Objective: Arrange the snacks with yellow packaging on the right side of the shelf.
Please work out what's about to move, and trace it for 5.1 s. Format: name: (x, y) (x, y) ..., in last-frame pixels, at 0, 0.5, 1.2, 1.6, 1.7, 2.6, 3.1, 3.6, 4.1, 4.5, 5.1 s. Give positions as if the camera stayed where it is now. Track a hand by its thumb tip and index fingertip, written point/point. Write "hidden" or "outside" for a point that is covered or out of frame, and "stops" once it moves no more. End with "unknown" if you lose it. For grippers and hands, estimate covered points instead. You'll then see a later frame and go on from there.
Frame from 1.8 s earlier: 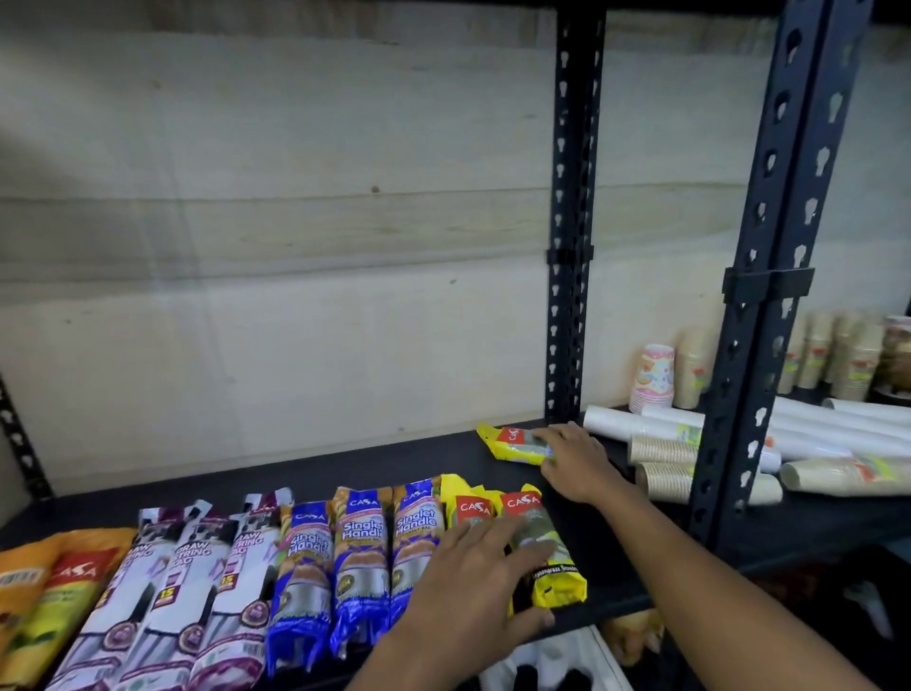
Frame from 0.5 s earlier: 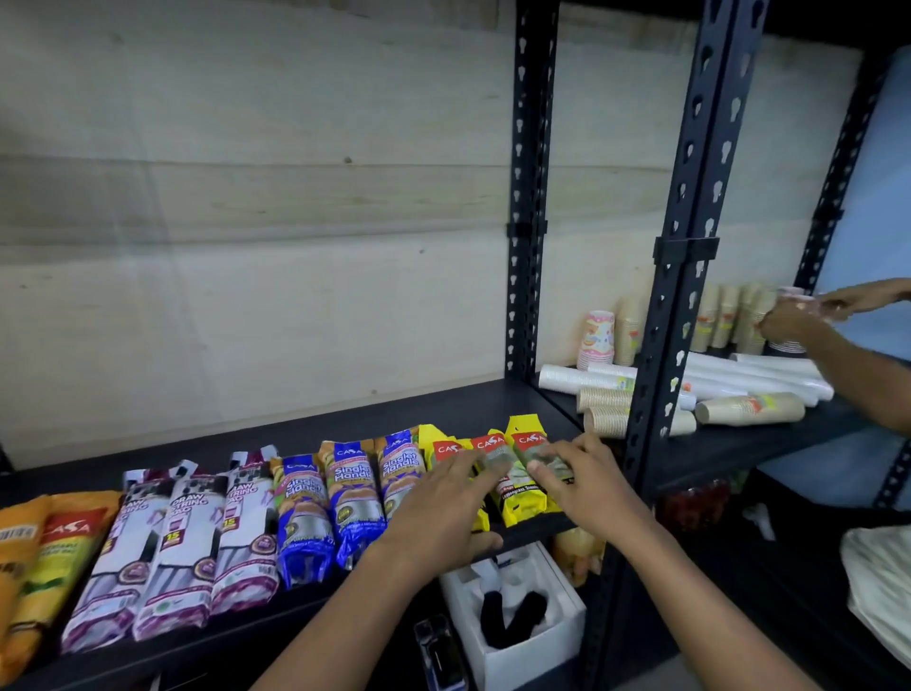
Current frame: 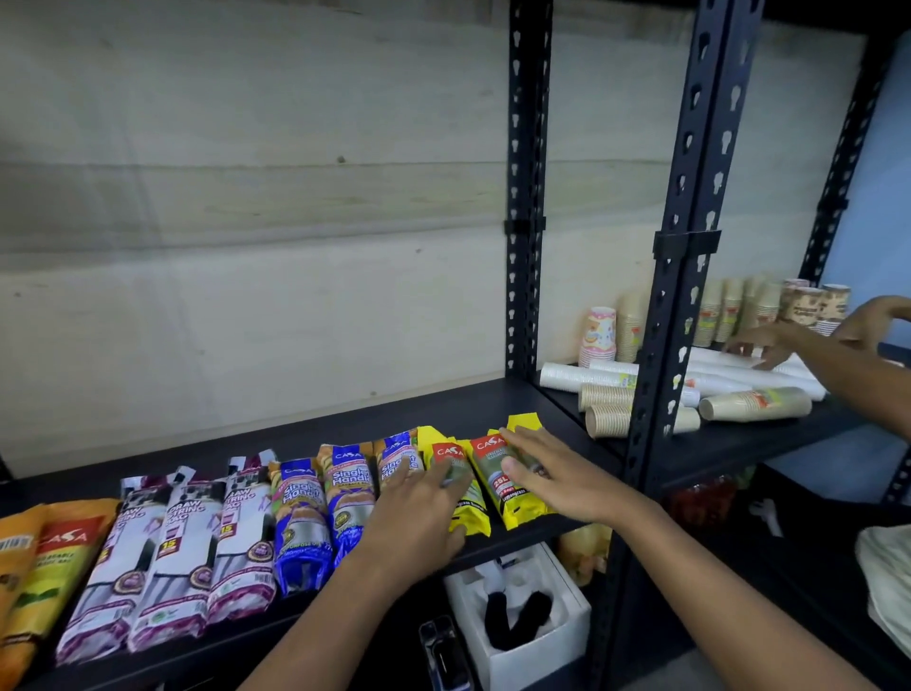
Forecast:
yellow snack packet: (537, 446) (523, 439) (527, 439) (526, 439) (525, 440) (531, 465) stops
yellow snack packet: (458, 482) (461, 477) (463, 474) (462, 476) (461, 476) (439, 485) stops
blue snack packet: (399, 463) (399, 463) (399, 463) (399, 463) (399, 463) (399, 463) (398, 499) (401, 511) (402, 511) (406, 501) (406, 504)
blue snack packet: (300, 523) (300, 523) (300, 523) (300, 523) (300, 523) (300, 523) (292, 499) stops
left hand: (466, 523)/(472, 463) (492, 534)/(481, 449) (508, 532)/(485, 453) (501, 527)/(483, 451) (502, 529)/(485, 453) (464, 552)/(436, 447) (374, 566)/(365, 492) (377, 576)/(361, 514) (380, 583)/(370, 497) (378, 571)/(369, 506) (392, 565)/(381, 488)
right hand: (506, 462)/(500, 426) (499, 478)/(493, 434) (499, 471)/(493, 431) (511, 543)/(489, 447) (510, 540)/(487, 446) (480, 538)/(454, 433) (405, 558)/(381, 473) (417, 557)/(388, 488) (393, 592)/(379, 478) (396, 577)/(392, 474) (394, 578)/(396, 474)

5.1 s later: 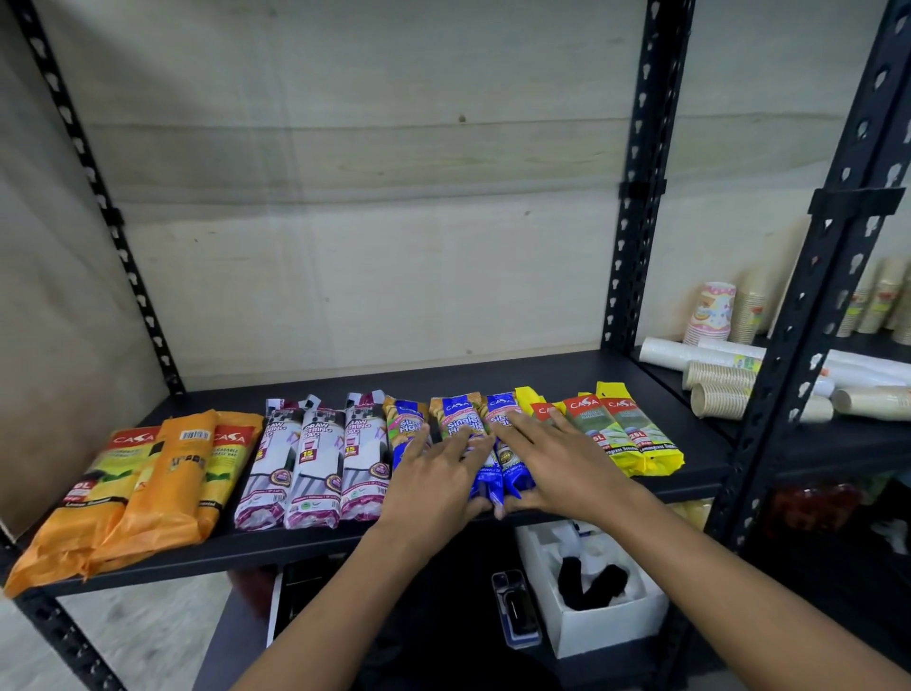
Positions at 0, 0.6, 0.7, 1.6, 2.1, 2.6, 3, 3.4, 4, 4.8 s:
blue snack packet: (510, 447) (510, 446) (509, 446) (508, 426) (510, 426) (511, 426) (511, 424) (510, 424) (509, 441) (509, 441)
blue snack packet: (410, 433) (408, 432) (407, 431) (409, 445) (422, 442) (425, 440) (423, 440) (422, 441) (421, 453) (421, 453)
white and purple packet: (366, 456) (366, 456) (366, 456) (366, 456) (366, 456) (366, 456) (366, 456) (366, 456) (366, 456) (350, 442)
white and purple packet: (270, 464) (270, 464) (270, 464) (270, 464) (270, 464) (270, 464) (270, 464) (270, 464) (270, 464) (264, 443)
left hand: (492, 500)/(485, 431) (496, 498)/(483, 429) (495, 497)/(483, 425) (422, 491)/(428, 437) (447, 503)/(440, 445) (451, 503)/(449, 444) (452, 500)/(453, 435) (453, 502)/(450, 432) (401, 535)/(386, 433) (312, 523)/(312, 444)
right hand: (495, 511)/(498, 421) (494, 512)/(497, 423) (495, 513)/(495, 421) (469, 499)/(457, 428) (470, 500)/(460, 424) (471, 504)/(464, 427) (469, 500)/(461, 423) (470, 501)/(459, 425) (430, 541)/(421, 423) (320, 523)/(316, 444)

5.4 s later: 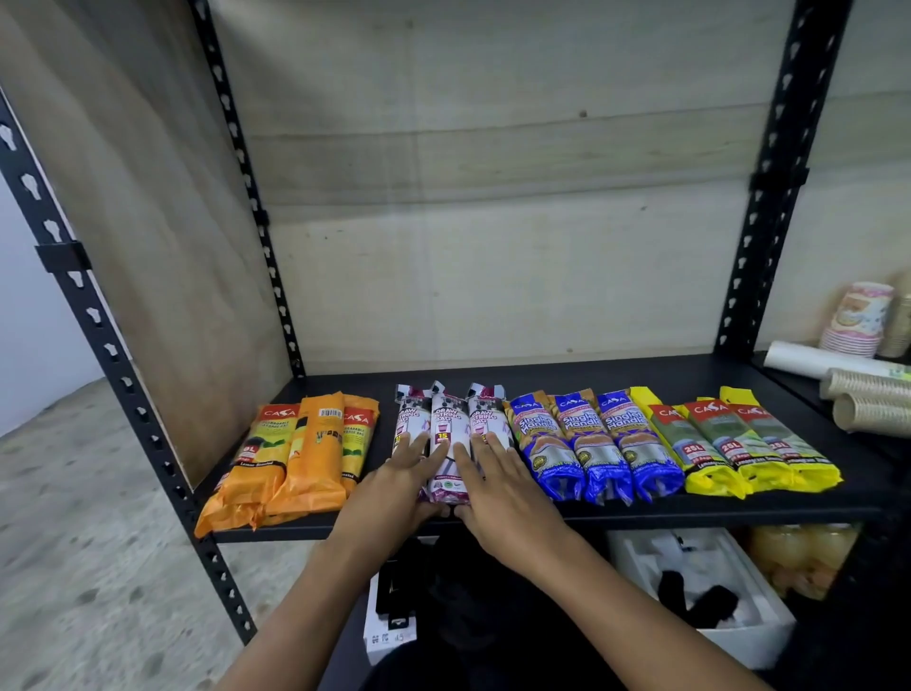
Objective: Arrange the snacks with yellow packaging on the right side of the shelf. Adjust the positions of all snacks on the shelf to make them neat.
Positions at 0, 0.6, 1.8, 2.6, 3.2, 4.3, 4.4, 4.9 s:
white and purple packet: (490, 427) (492, 425) (506, 497) stops
white and purple packet: (448, 443) (451, 444) (451, 491) stops
white and purple packet: (411, 425) (414, 428) (373, 432) stops
orange snack packet: (313, 454) (313, 454) (313, 454) (306, 449) (440, 421) (471, 436) stops
orange snack packet: (252, 464) (252, 464) (252, 464) (267, 450) (400, 409) (425, 426) stops
orange snack packet: hidden hidden hidden hidden (289, 465) (286, 447) (286, 450) (281, 459)
orange snack packet: hidden hidden hidden hidden (237, 470) (228, 464) (235, 449) (239, 448)
left hand: (443, 504)/(448, 435) (444, 503)/(452, 437) (382, 494)/(373, 414) (265, 495)/(283, 453) (399, 455)/(414, 422) (314, 481)/(322, 464) (292, 487)/(300, 466) (286, 527)/(282, 460)
right hand: (458, 498)/(459, 435) (462, 497)/(463, 434) (384, 513)/(391, 415) (295, 497)/(297, 442) (429, 460)/(437, 410) (331, 492)/(346, 460) (314, 486)/(329, 449) (277, 546)/(280, 438)

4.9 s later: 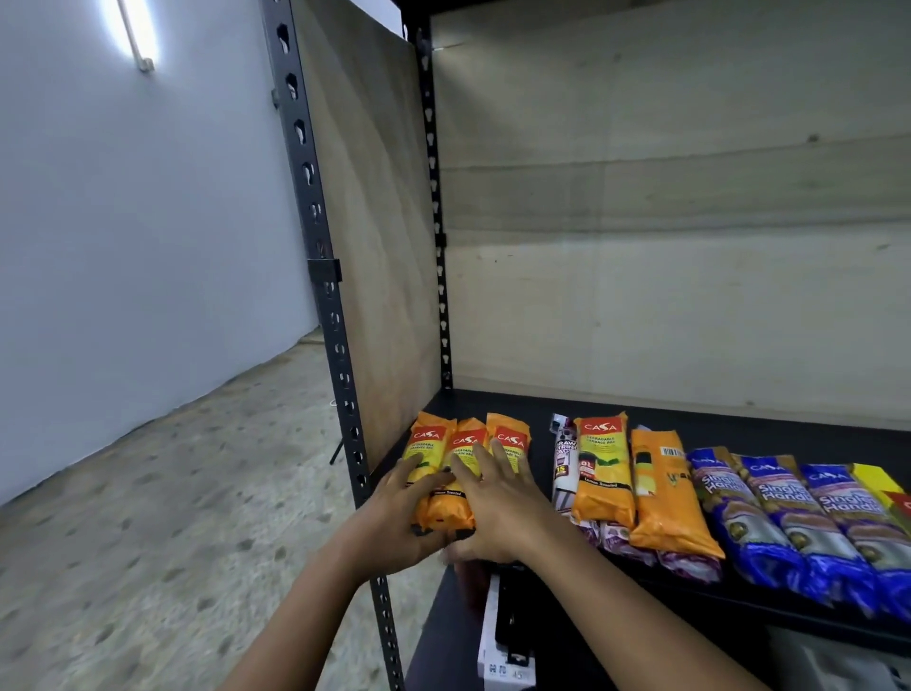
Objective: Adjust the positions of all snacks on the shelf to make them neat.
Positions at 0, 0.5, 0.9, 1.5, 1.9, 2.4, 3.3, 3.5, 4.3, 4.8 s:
orange snack packet: (668, 492) (668, 492) (668, 492) (668, 492) (668, 492) (668, 492) (668, 492) (677, 483) (618, 467) (516, 464)
orange snack packet: (604, 469) (604, 469) (604, 469) (604, 469) (604, 469) (604, 469) (604, 469) (610, 468) (540, 448) (468, 458)
orange snack packet: (507, 453) (523, 457) (533, 454) (535, 453) (535, 456) (536, 455) (549, 443) stops
orange snack packet: (458, 470) (477, 467) (484, 473) (489, 468) (492, 468) (497, 467) (536, 473) (536, 473) (536, 473) hidden
orange snack packet: (423, 452) (445, 451) (453, 453) (457, 452) (457, 455) (460, 455) (461, 466) (461, 466) (461, 466) hidden
left hand: (454, 536)/(450, 469) (459, 523)/(467, 474) (460, 540)/(485, 472) (454, 520)/(465, 464) (453, 517)/(469, 468) (459, 519)/(471, 471) (584, 528)/(583, 460) (634, 526)/(628, 453) (529, 483)/(550, 444) (461, 497)/(481, 458)
right hand: (445, 553)/(452, 448) (441, 532)/(475, 451) (476, 536)/(489, 453) (461, 517)/(486, 452) (460, 516)/(486, 453) (464, 521)/(488, 459) (592, 465)/(593, 418) (634, 514)/(654, 437) (594, 507)/(602, 456) (493, 506)/(503, 454)

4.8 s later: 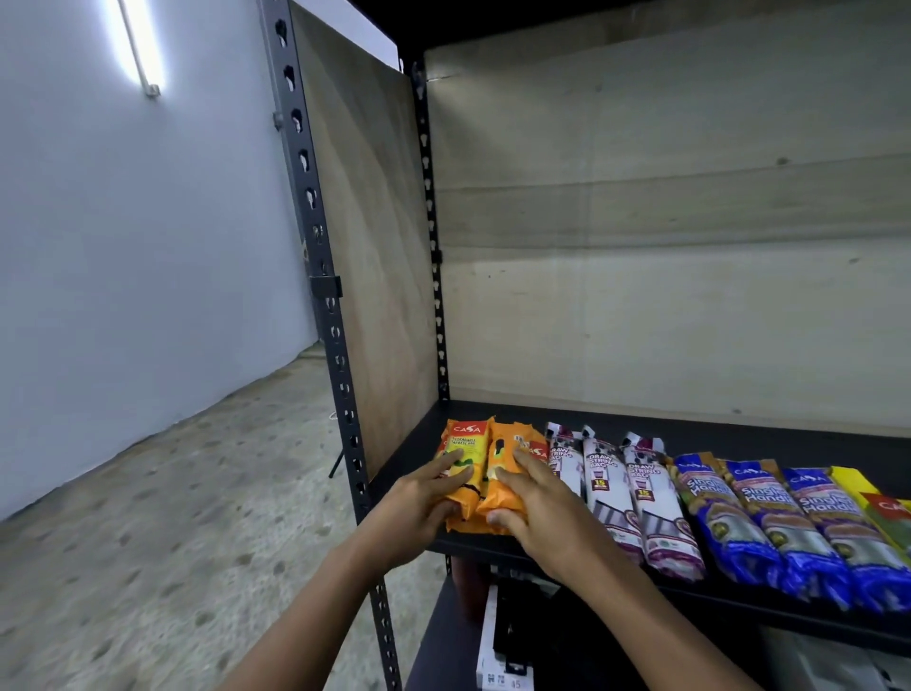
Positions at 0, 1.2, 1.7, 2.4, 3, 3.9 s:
orange snack packet: (507, 469) (508, 436) (508, 465) (505, 468) (502, 467) (509, 470)
left hand: (455, 502)/(475, 464) (456, 516)/(466, 465) (455, 515)/(464, 463) (457, 508)/(467, 463) (465, 515)/(472, 464) (482, 518)/(475, 447)
right hand: (485, 510)/(495, 460) (523, 389)/(530, 358) (512, 404)/(526, 404) (485, 532)/(494, 451) (475, 518)/(491, 443) (487, 516)/(491, 440)

